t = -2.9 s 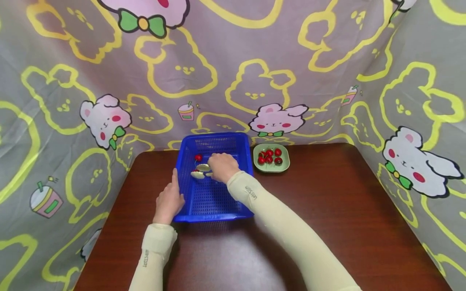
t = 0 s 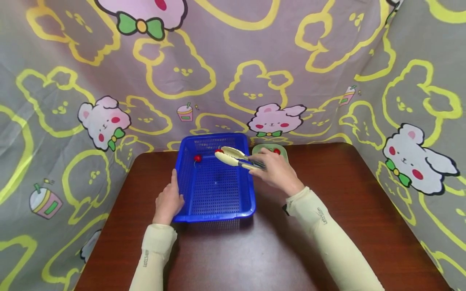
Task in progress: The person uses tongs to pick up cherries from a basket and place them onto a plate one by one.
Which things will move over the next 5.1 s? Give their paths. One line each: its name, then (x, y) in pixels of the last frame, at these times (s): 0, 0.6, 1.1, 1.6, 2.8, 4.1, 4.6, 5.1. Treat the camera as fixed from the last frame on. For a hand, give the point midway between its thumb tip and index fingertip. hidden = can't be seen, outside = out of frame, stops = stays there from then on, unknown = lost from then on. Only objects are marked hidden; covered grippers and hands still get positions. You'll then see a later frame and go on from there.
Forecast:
metal tongs with cream tips: (242, 159) (263, 157) (278, 157) (284, 162) (286, 169) (278, 160) (260, 158) (239, 154)
dark red cherry: (218, 151) (240, 146) (255, 144) (263, 151) (269, 162) (267, 166) stops
right hand: (248, 165) (270, 163) (283, 163) (289, 168) (292, 175) (285, 167) (267, 164) (244, 158)

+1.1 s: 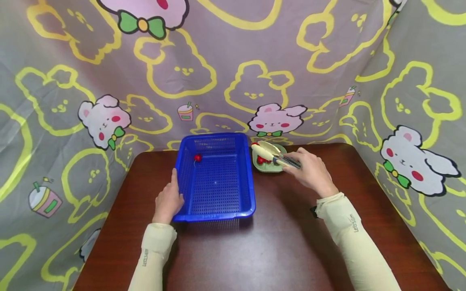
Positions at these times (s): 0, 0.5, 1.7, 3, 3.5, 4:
metal tongs with cream tips: (278, 157) (285, 162) (286, 169) (278, 160) (260, 158) (239, 154)
dark red cherry: (255, 144) (263, 151) (269, 162) (267, 166) stops
right hand: (284, 163) (289, 168) (292, 175) (285, 167) (267, 164) (244, 158)

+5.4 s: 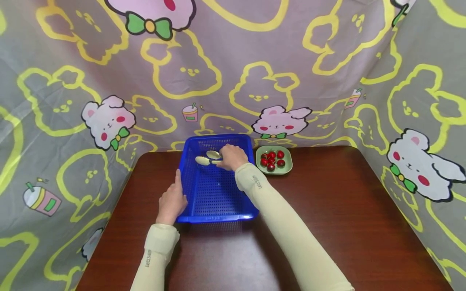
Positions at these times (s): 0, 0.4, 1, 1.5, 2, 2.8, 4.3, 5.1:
metal tongs with cream tips: (218, 159) (215, 161) (216, 162) (221, 158) (215, 162) (217, 157) (251, 154) (276, 160)
bright red cherry: (201, 159) (201, 159) (201, 159) (201, 159) (201, 159) (202, 153) (228, 143) (253, 147)
right hand: (219, 162) (218, 165) (219, 166) (222, 162) (218, 166) (220, 163) (257, 159) (282, 167)

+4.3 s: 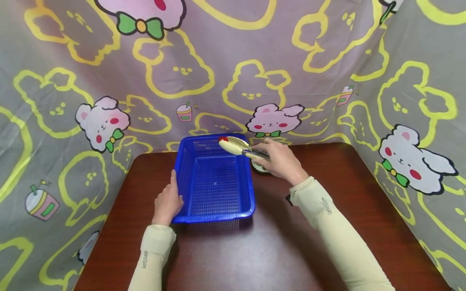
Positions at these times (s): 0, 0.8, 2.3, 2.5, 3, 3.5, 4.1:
metal tongs with cream tips: (245, 150) (270, 155) (280, 168) stops
bright red cherry: (223, 140) (247, 143) (261, 160) stops
right hand: (252, 155) (276, 162) (285, 175) stops

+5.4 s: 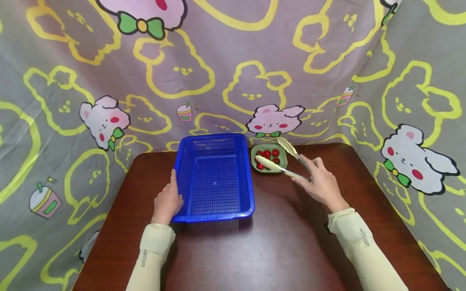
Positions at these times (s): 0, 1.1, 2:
metal tongs with cream tips: (289, 164) (303, 181) (304, 186)
right hand: (297, 167) (311, 185) (310, 190)

